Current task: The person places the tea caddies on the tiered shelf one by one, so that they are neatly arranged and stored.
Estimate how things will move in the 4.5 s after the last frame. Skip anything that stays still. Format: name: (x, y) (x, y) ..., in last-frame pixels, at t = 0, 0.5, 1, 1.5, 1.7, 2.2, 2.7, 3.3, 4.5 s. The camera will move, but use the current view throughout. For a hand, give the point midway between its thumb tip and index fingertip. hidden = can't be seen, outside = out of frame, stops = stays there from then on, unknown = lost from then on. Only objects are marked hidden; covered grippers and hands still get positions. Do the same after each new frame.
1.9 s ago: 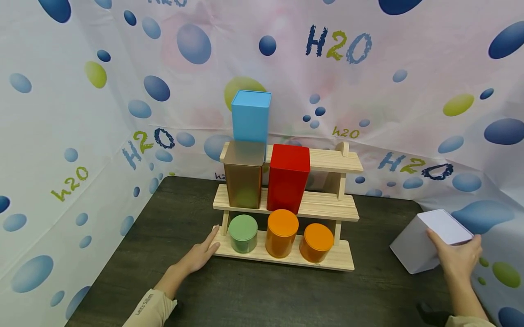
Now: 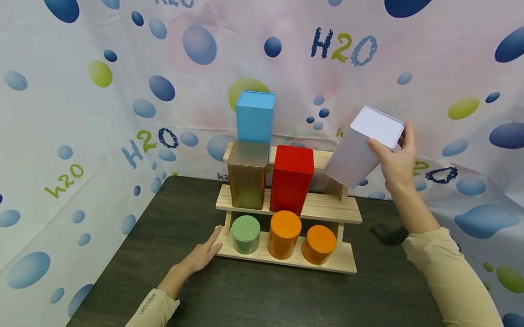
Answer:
white rectangular tea caddy: (363, 146) (342, 142) (335, 137) (330, 132) (327, 131) (324, 130) (318, 129) (312, 128) (307, 126)
right hand: (386, 128) (361, 120) (352, 113) (341, 129) (340, 133) (334, 132) (329, 133) (325, 135) (323, 126)

